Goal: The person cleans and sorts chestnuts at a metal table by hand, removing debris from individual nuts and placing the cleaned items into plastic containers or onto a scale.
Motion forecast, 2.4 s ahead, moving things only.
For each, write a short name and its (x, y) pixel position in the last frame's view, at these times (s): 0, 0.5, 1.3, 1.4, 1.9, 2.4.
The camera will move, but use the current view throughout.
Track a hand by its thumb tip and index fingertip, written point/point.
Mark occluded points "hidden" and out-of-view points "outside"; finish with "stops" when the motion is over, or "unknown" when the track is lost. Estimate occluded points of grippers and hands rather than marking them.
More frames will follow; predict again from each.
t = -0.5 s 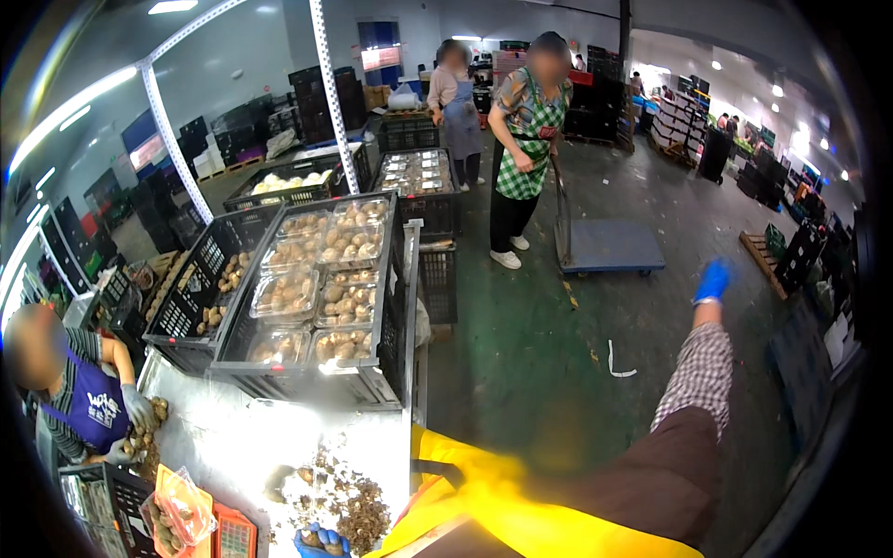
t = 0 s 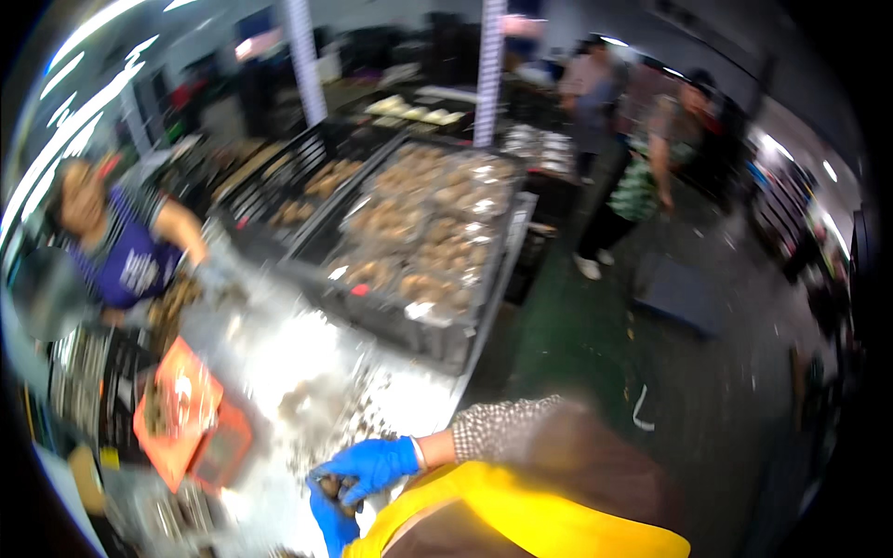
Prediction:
small brown chestnut: (332, 487) (309, 475) (303, 480) (305, 482) (306, 476) (315, 476)
left hand: (305, 474)/(332, 469) (282, 473)/(316, 466) (279, 468)/(312, 477) (280, 469)/(312, 479) (286, 469)/(305, 472) (297, 469)/(313, 472)
right hand: (355, 496)/(326, 470) (302, 466)/(300, 475) (304, 464)/(295, 464) (308, 469)/(300, 468) stops

